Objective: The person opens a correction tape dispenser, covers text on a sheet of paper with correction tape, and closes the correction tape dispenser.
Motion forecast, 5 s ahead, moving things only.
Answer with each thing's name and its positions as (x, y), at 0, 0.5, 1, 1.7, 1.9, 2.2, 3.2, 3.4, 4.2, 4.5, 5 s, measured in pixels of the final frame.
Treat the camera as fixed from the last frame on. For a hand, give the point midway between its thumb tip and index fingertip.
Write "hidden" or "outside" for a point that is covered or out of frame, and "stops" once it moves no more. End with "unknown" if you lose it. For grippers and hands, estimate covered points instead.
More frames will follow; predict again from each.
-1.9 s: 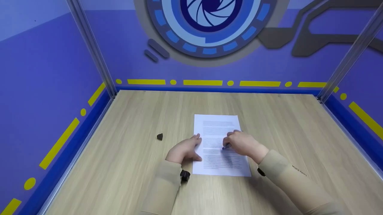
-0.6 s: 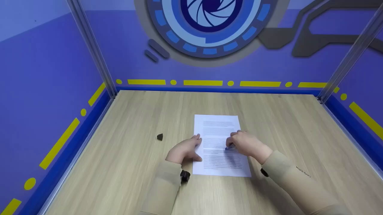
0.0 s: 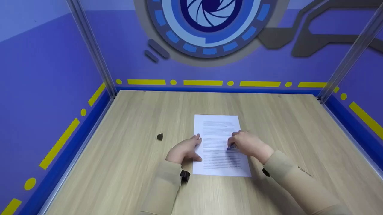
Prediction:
blue correction tape dispenser: (232, 146) (233, 147) (234, 147) (236, 147) (237, 147) (238, 148) (241, 148) (242, 148) (243, 148) stops
right hand: (233, 148) (235, 148) (236, 148) (239, 148) (240, 148) (241, 147) (244, 147) (245, 147) (246, 148) stops

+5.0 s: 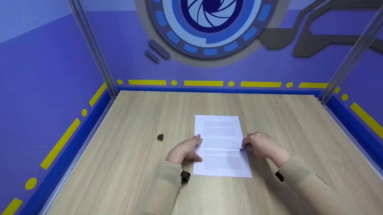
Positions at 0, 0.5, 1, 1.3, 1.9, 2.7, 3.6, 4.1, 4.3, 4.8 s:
blue correction tape dispenser: (246, 148) (253, 143) (235, 141) (225, 143) (211, 153) stops
right hand: (249, 149) (255, 145) (237, 144) (227, 146) (215, 154) (211, 155) stops

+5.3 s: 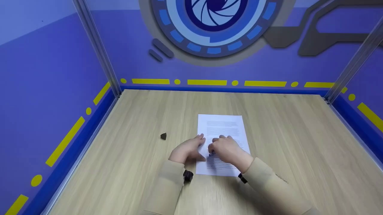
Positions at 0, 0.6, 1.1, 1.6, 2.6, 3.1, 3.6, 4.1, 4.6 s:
blue correction tape dispenser: (212, 153) (214, 153) (215, 153) (217, 154) (221, 154) (215, 153) stops
right hand: (215, 154) (217, 154) (219, 154) (220, 154) (224, 154) (219, 153) stops

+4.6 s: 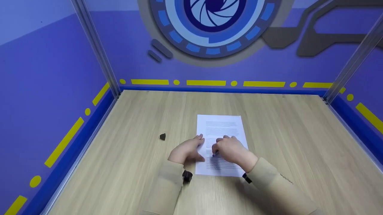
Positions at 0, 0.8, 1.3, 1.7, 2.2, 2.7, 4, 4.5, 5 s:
blue correction tape dispenser: (216, 153) (220, 154) (222, 154) (223, 154) (226, 154) (228, 154) (213, 154) (214, 154) (216, 154)
right hand: (219, 154) (223, 154) (225, 154) (226, 154) (229, 154) (231, 154) (215, 155) stops

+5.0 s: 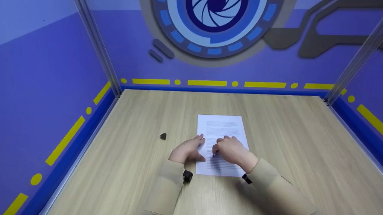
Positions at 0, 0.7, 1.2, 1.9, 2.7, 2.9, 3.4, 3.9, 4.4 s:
blue correction tape dispenser: (216, 154) (219, 154) (222, 154) (224, 154) (227, 154) (228, 154) (229, 154) (231, 154) (233, 154)
right hand: (218, 154) (222, 155) (224, 155) (227, 155) (231, 155) (231, 155) (232, 154) stops

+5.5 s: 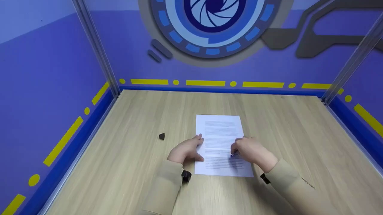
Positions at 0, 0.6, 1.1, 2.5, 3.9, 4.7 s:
blue correction tape dispenser: (235, 155) (236, 154) (238, 154) (242, 155) (246, 155) (249, 155)
right hand: (237, 154) (239, 154) (241, 154) (246, 154) (249, 154) (252, 155)

